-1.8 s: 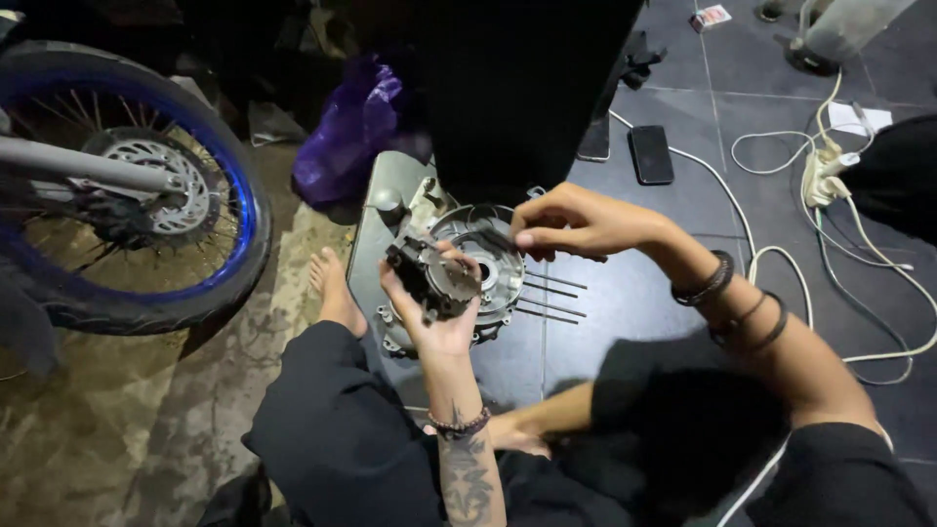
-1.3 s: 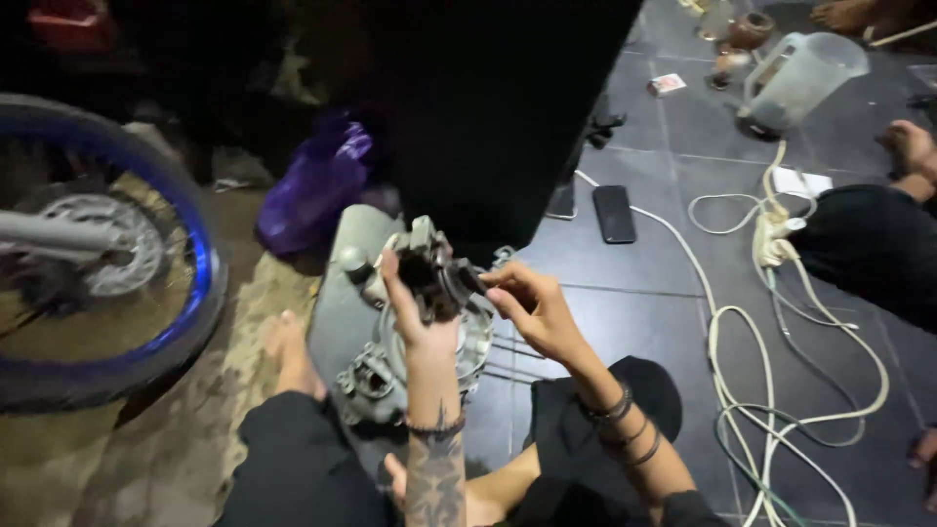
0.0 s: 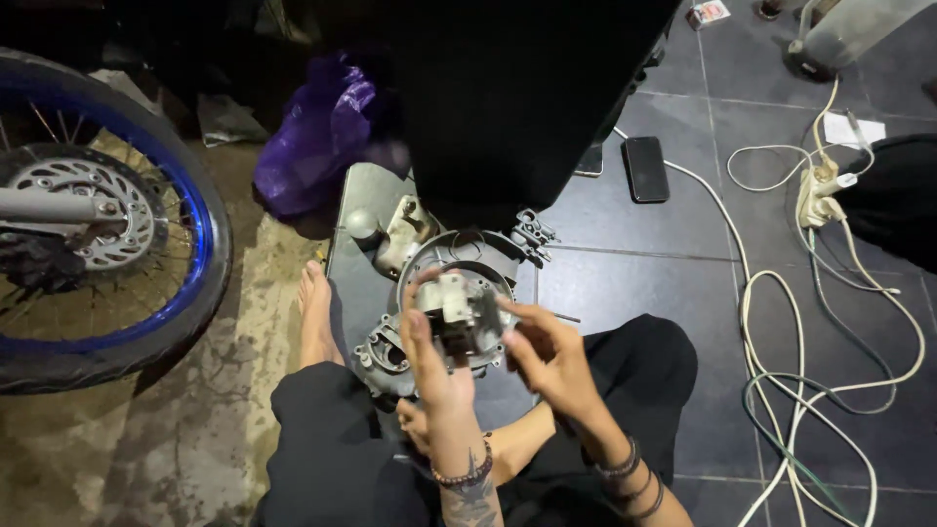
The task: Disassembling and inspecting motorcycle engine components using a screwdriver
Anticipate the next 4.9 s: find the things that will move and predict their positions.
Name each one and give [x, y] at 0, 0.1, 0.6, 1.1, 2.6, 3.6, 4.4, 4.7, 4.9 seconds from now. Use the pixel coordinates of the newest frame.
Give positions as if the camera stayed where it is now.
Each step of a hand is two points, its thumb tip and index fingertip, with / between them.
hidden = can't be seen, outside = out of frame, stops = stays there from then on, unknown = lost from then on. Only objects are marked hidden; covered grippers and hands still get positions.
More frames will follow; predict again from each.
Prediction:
grey metal crankshaft-like assembly: [458, 315] [463, 312] [459, 320] [471, 325] [485, 317] [398, 323] [404, 335] [406, 330] [406, 327]
small dark brush: [492, 312] [500, 296] [501, 310] [507, 309] [526, 341] [439, 328] [446, 374] [448, 364] [452, 362]
left hand: [409, 308]/[436, 266] [416, 311]/[445, 267] [406, 314]/[444, 269] [423, 322]/[452, 282] [432, 296]/[473, 269] [351, 305]/[387, 279] [355, 310]/[399, 286] stops
right hand: [504, 333]/[495, 301] [516, 316]/[505, 285] [509, 334]/[503, 303] [521, 332]/[516, 299] [536, 364]/[533, 344] [452, 344]/[444, 327] [450, 382]/[446, 368] [456, 374]/[452, 359] [462, 375]/[458, 359]

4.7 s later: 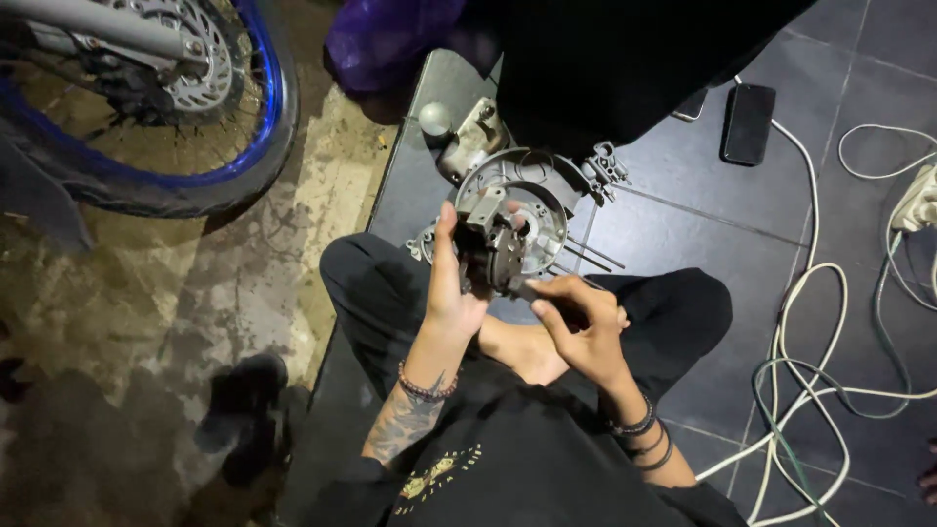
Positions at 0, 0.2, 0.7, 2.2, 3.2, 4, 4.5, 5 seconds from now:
grey metal crankshaft-like assembly: [488, 244] [491, 242] [516, 240] [541, 240] [534, 242] [526, 246] [528, 252] [528, 254]
small dark brush: [526, 290] [529, 289] [553, 266] [559, 265] [562, 261] [546, 289] [558, 271] [560, 270]
left hand: [439, 206]/[487, 190] [444, 207]/[490, 193] [473, 211]/[520, 191] [504, 211]/[545, 188] [501, 220]/[534, 194] [491, 215]/[529, 196] [495, 221]/[536, 203] [496, 222]/[535, 204]
right hand: [531, 301]/[531, 286] [536, 304]/[536, 287] [556, 285]/[557, 268] [563, 289]/[567, 277] [566, 282]/[569, 267] [554, 308]/[553, 292] [565, 289]/[566, 279] [566, 285]/[567, 273]

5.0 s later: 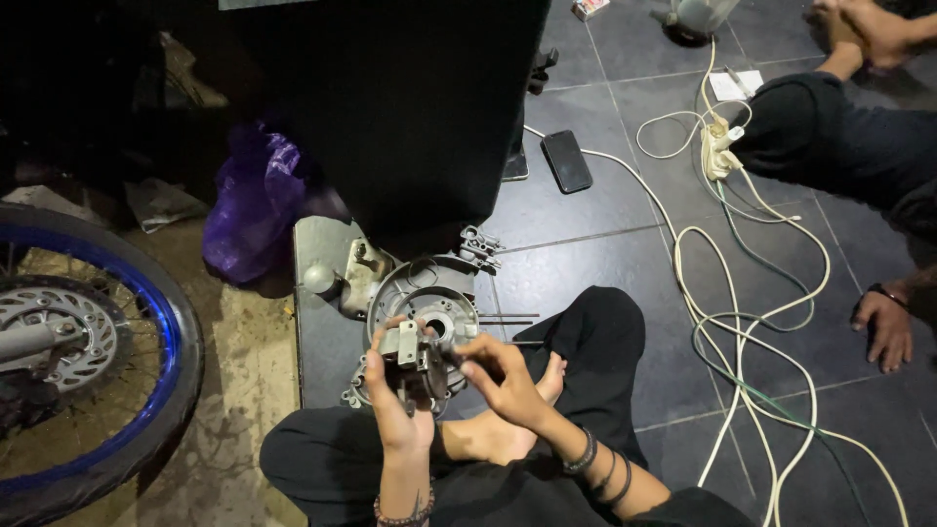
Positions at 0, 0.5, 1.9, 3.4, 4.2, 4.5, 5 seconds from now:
small dark brush: [452, 359] [447, 371] [521, 463] [494, 362] [445, 368] [442, 378] [439, 374]
right hand: [464, 369]/[459, 358] [461, 382]/[457, 371] [542, 499]/[543, 480] [513, 375]/[507, 346] [466, 384]/[464, 374] [464, 395]/[462, 382] [457, 392]/[456, 376]

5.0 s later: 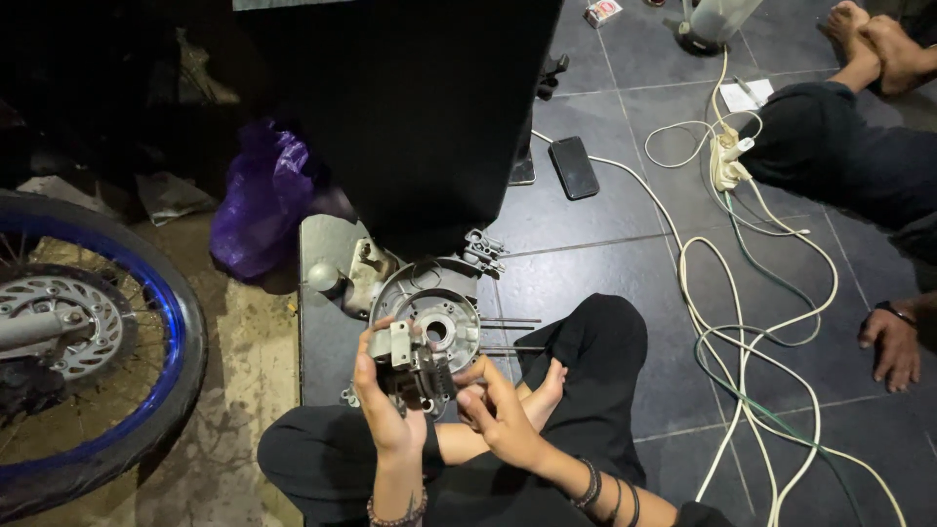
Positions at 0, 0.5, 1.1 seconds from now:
grey metal crankshaft-like assembly: [406, 366] [416, 370] [424, 373]
small dark brush: [444, 379] [450, 377] [460, 369]
left hand: [363, 357]/[391, 320] [376, 362]/[402, 325] [383, 364]/[412, 326]

